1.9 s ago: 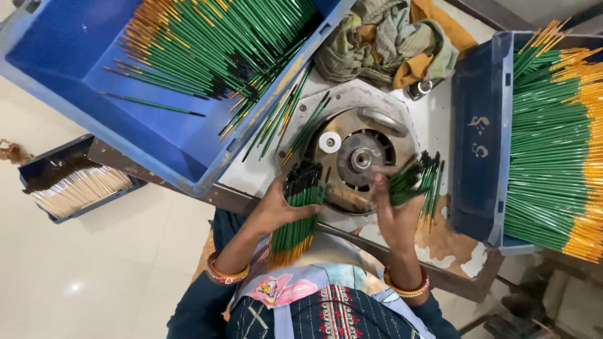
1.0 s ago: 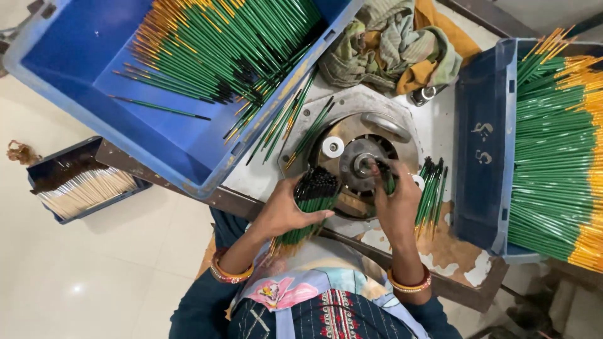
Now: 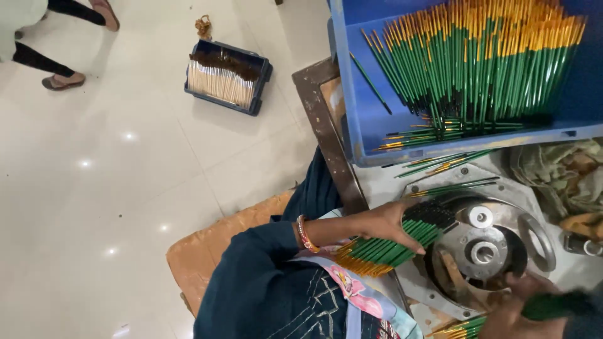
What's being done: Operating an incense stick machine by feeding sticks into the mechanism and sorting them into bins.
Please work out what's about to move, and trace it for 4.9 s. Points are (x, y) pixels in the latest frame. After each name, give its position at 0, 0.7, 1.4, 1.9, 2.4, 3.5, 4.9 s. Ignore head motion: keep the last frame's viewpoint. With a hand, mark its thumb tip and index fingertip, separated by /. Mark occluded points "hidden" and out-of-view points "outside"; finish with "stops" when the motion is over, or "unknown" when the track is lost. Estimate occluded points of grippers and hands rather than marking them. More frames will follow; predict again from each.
large bundle of green sticks with orange and black tips: (396, 240) (380, 228) (397, 226) (404, 231) (376, 220) (387, 235) (373, 216)
small bunch of green sticks: (551, 306) (493, 257) (501, 259) (500, 290) (494, 257) (522, 291) (488, 292)
left hand: (420, 250)/(428, 220) (401, 230)/(404, 209) (416, 237)/(420, 224) (425, 247)/(430, 223) (398, 216)/(398, 202) (407, 245)/(410, 228) (391, 215)/(393, 203)
right hand: (517, 278)/(511, 268) (488, 261)/(505, 254) (502, 275)/(513, 261) (503, 271)/(505, 266) (478, 268)/(508, 255) (500, 263)/(513, 258) (472, 294)/(496, 295)

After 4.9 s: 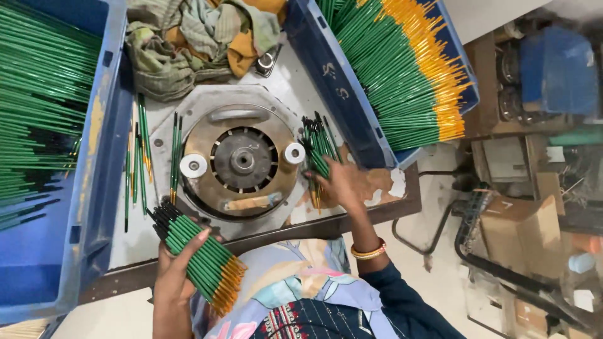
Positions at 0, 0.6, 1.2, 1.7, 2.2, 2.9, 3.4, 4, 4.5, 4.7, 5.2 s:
large bundle of green sticks with orange and black tips: (198, 256) (193, 254) (187, 255) (200, 255) (188, 256) (214, 254) (201, 258) (205, 254) (195, 249) (205, 256) (207, 241)
small bunch of green sticks: (318, 162) (397, 162) hidden hidden hidden hidden hidden hidden hidden hidden hidden
small bunch of green sticks: hidden hidden hidden hidden (313, 148) (299, 177) (271, 165) (286, 161) (352, 169) (275, 162) (236, 227)
left hand: (204, 238)/(196, 226) (198, 233)/(193, 232) (192, 232)/(187, 231) (210, 240)/(198, 222) (190, 234)/(187, 233) (231, 243)/(199, 225) (208, 241)/(204, 232) (227, 247)/(216, 228) (205, 233)/(199, 220) (214, 241)/(204, 226) (232, 243)/(215, 218)
right hand: (316, 176)/(322, 157) (380, 168)/(376, 159) (372, 125)/(367, 96) (374, 125)/(370, 112) (323, 140)/(319, 143) (285, 176)/(273, 174) (264, 167)/(268, 165) (270, 158)/(268, 160) (320, 158)/(316, 158) (279, 165)/(280, 158) (252, 224)/(250, 212)

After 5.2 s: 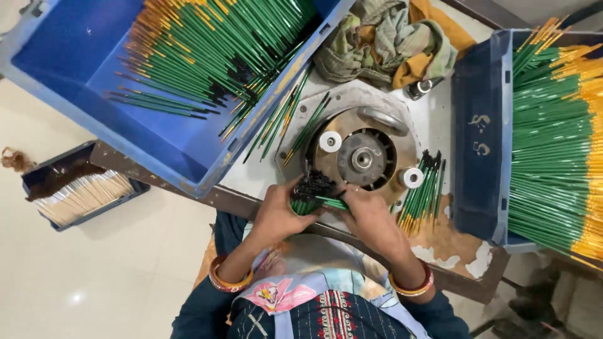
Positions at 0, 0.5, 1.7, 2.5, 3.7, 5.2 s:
large bundle of green sticks with orange and black tips: (303, 200) (285, 215) (300, 203) (301, 204) (285, 218) (292, 211)
small bunch of green sticks: (332, 202) (382, 161) (397, 199) (398, 202) (375, 165) (384, 163)
left hand: (323, 212)/(318, 184) (299, 204)/(295, 191) (323, 207)/(317, 194) (325, 206)/(321, 192) (298, 209)/(297, 193) (303, 196)/(304, 187)
right hand: (346, 207)/(351, 195) (380, 170)/(384, 152) (366, 203)/(365, 191) (357, 207)/(369, 203) (378, 173)/(381, 152) (384, 177)/(387, 162)

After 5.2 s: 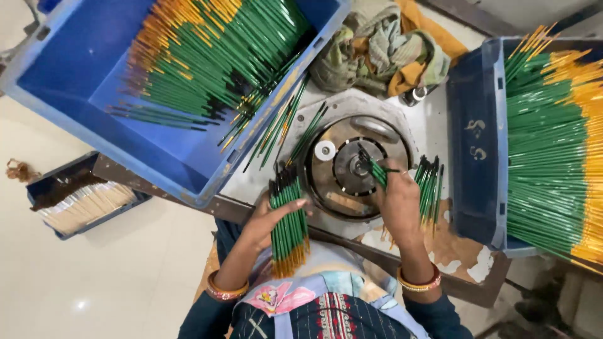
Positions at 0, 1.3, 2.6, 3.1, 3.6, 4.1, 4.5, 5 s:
large bundle of green sticks with orange and black tips: (288, 220) (301, 213) (286, 228) (293, 219) (297, 219) (288, 228) (307, 215) (290, 223)
small bunch of green sticks: (376, 170) (348, 213) (371, 169) (372, 168) (362, 201) (367, 169) (337, 217) (376, 173)
left hand: (299, 205)/(300, 197) (319, 224)/(321, 202) (298, 219)/(297, 205) (311, 211)/(307, 201) (318, 222)/(311, 211) (299, 215)/(301, 203) (322, 229)/(326, 205) (309, 215)/(303, 198)
right hand: (377, 184)/(379, 169) (345, 219)/(352, 210) (366, 176)/(371, 164) (386, 184)/(387, 167) (363, 194)/(364, 178) (373, 186)/(380, 161) (341, 229)/(335, 204) (373, 183)/(386, 159)

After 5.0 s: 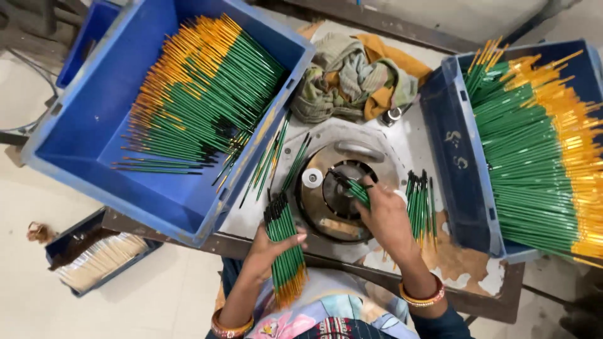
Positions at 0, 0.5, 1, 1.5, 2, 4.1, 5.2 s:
small bunch of green sticks: (357, 190) (367, 196) (350, 190) (329, 232) (352, 188) hidden hidden
left hand: (301, 238)/(294, 223) (298, 246)/(294, 229) (293, 230)/(292, 223) (308, 251)/(308, 233) (292, 237)/(289, 227) (184, 176)/(190, 164) (239, 314)/(206, 306)
right hand: (357, 200)/(363, 176) (352, 199)/(358, 179) (358, 201)/(361, 180) (335, 237)/(335, 218) (358, 197)/(360, 180) (459, 170)/(480, 144) (434, 166)/(434, 152)

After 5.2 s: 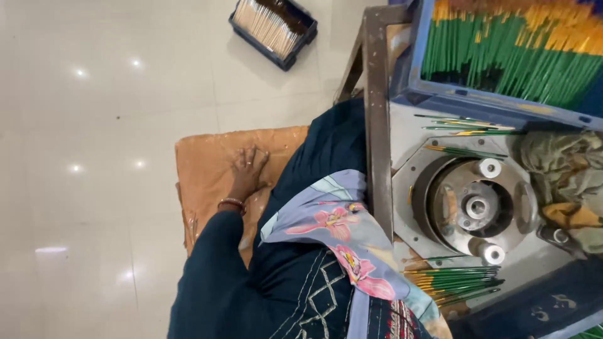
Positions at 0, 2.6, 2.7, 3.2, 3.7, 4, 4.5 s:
right hand: (513, 309)/(529, 305) outside outside outside outside outside outside

